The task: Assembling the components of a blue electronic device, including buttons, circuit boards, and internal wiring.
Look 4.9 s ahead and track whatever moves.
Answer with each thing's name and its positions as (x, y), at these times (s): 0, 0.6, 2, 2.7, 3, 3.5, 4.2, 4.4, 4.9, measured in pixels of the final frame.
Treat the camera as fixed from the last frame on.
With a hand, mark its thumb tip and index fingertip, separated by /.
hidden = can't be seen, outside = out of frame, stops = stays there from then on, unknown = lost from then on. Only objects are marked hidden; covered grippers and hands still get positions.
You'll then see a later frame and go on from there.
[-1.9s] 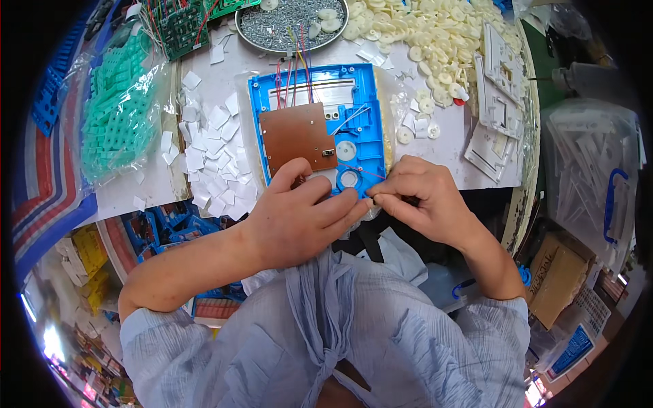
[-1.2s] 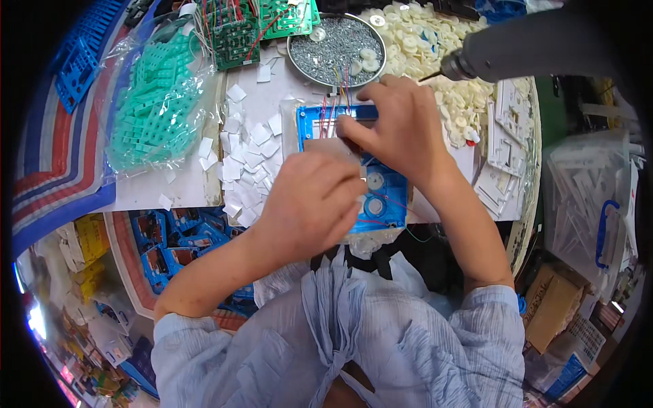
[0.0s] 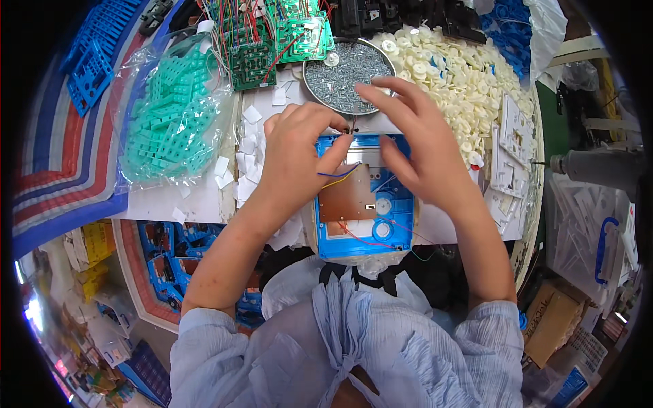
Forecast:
left hand: (344, 139)/(338, 127) (338, 124)/(341, 107) (372, 184)/(358, 133) (362, 169)/(363, 152) (359, 158)/(360, 153) (368, 161)/(371, 156) (366, 164)/(366, 163) stops
right hand: (380, 149)/(358, 129) (386, 154)/(390, 150) (383, 162)/(393, 158) (395, 165)/(400, 159) (386, 179)/(388, 175) (403, 195)/(400, 184) (385, 178)/(390, 170) (387, 177)/(387, 171) (396, 209)/(382, 179)

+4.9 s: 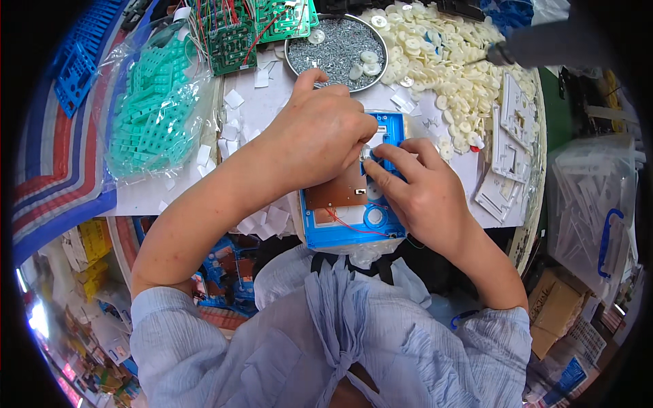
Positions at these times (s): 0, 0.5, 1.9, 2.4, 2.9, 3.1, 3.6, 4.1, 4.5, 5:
small black switch with wires: hidden hidden hidden hidden hidden hidden (319, 105) (332, 134) (343, 152) (344, 161)
left hand: (354, 141)/(353, 140) (345, 131)/(344, 127) (362, 174)/(363, 161) (356, 142)/(357, 136) (356, 152)/(354, 147) (362, 135)/(363, 126) (315, 112)/(307, 103) (321, 148)/(314, 139) (338, 166)/(329, 160) (333, 170)/(329, 161)
right hand: (390, 194)/(374, 162) (374, 178)/(363, 151) (381, 192)/(375, 173) (385, 193)/(371, 164) (387, 201)/(374, 159) (390, 199)/(378, 159) (386, 196)/(373, 158) (398, 172)/(386, 145) (370, 194)/(352, 149) (384, 160)/(369, 100)

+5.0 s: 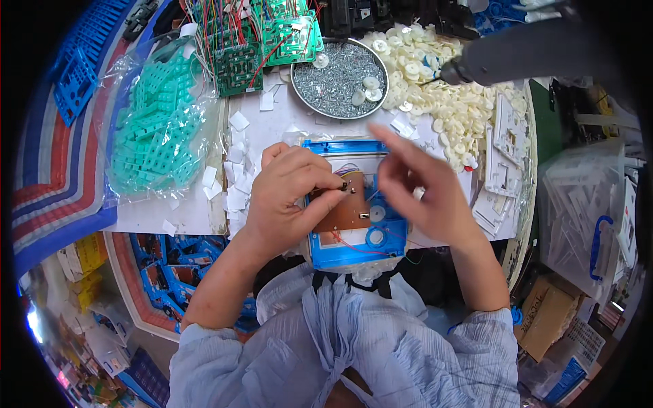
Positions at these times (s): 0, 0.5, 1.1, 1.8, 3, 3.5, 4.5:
black plastic mechanism: hidden hidden hidden hidden (359, 197) (388, 211) (367, 196)
small black switch with wires: (348, 187) (347, 181) (349, 180) (344, 182) (323, 158) (328, 161) (362, 177)
left hand: (337, 195)/(334, 187) (331, 190)/(332, 186) (337, 192)/(334, 187) (326, 189)/(333, 181) (316, 167)/(314, 156) (318, 171)/(318, 161) (347, 176)/(340, 171)
right hand: (386, 185)/(372, 128) (367, 188)/(352, 174) (377, 186)/(359, 173) (415, 36)/outside (378, 249)/(358, 236) (399, 232)/(392, 190) (383, 218)/(382, 182)

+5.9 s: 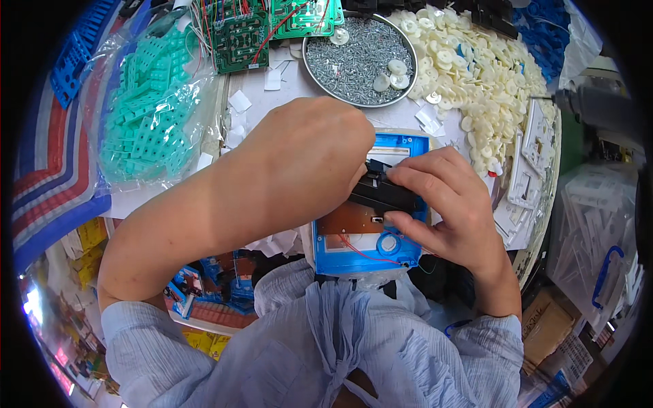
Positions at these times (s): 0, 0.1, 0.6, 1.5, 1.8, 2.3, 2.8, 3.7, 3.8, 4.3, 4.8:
black plastic mechanism: (380, 192) (379, 191) (370, 199) (375, 200) (377, 200) (379, 203) (372, 196) (380, 199) (380, 199) (383, 204) (389, 212)
left hand: (358, 163)/(344, 159) (357, 162)/(343, 157) (355, 170)/(342, 165) (360, 165)/(345, 165) (361, 165)/(349, 165) (360, 187)/(345, 180) (344, 173)/(342, 164) (349, 177)/(342, 169) (350, 178)/(341, 172) (337, 193)/(341, 181) (351, 200)/(343, 187)
right hand: (398, 214)/(396, 178) (397, 217)/(387, 178) (407, 226)/(380, 184) (406, 223)/(385, 172) (403, 223)/(387, 177) (399, 224)/(387, 175) (393, 222)/(387, 174) (398, 221)/(386, 175) (399, 222)/(386, 175) (393, 221)/(385, 181) (396, 226)/(375, 185)

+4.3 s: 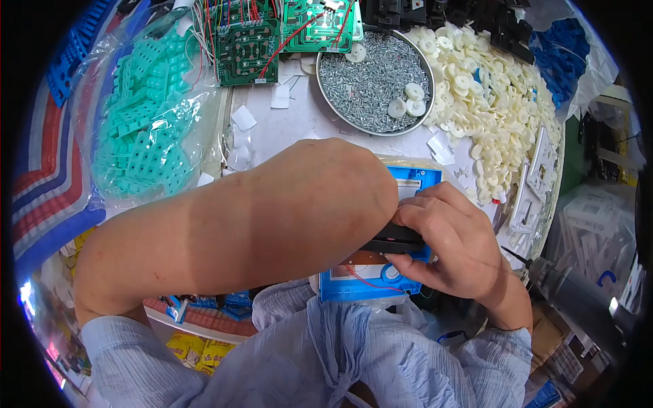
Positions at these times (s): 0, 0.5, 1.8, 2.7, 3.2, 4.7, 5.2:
black plastic mechanism: (393, 238) (398, 245) (370, 245) (380, 241) (379, 236) (379, 244) (376, 247)
left hand: (348, 227)/(353, 215) (362, 234)/(354, 221) (363, 216)/(348, 215) (348, 241)/(358, 228) (344, 222)/(349, 212) (362, 224)/(349, 223) (362, 222)/(345, 225)
right hand: (400, 253)/(397, 216) (402, 257)/(386, 219) (406, 261)/(379, 222) (398, 257)/(399, 217) (393, 254)/(396, 221) (387, 264)/(378, 224) (393, 264)/(369, 227)

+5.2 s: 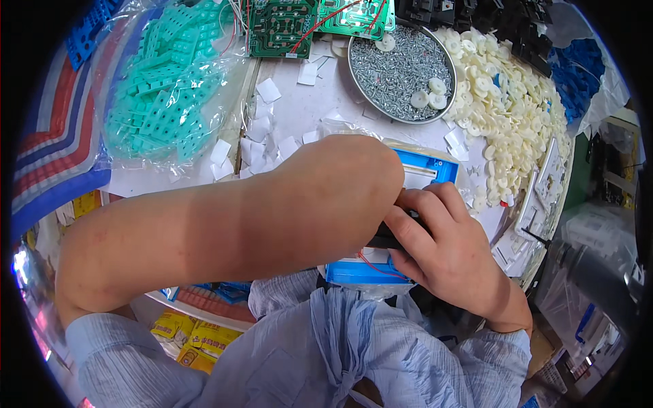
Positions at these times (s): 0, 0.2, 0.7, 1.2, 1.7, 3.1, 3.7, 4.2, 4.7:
black plastic mechanism: (386, 234) (380, 233) (379, 232) (394, 224) (393, 218) (401, 218) (402, 225) (395, 224) (390, 224)
gray electric screwdriver: (602, 280) (602, 280) (602, 280) (602, 280) (608, 263) (568, 323) (578, 302) (569, 292) (556, 291)
left hand: (378, 203)/(360, 205) (372, 205)/(357, 206) (370, 204)/(354, 201) (403, 77)/(396, 71) (425, 95)/(412, 82) (360, 237)/(385, 213) (364, 244)/(391, 212) (362, 240)/(383, 213) (353, 236)/(380, 209)
right hand: (401, 253)/(384, 210) (401, 249)/(385, 212) (402, 253)/(385, 210) (402, 247)/(418, 206) unknown

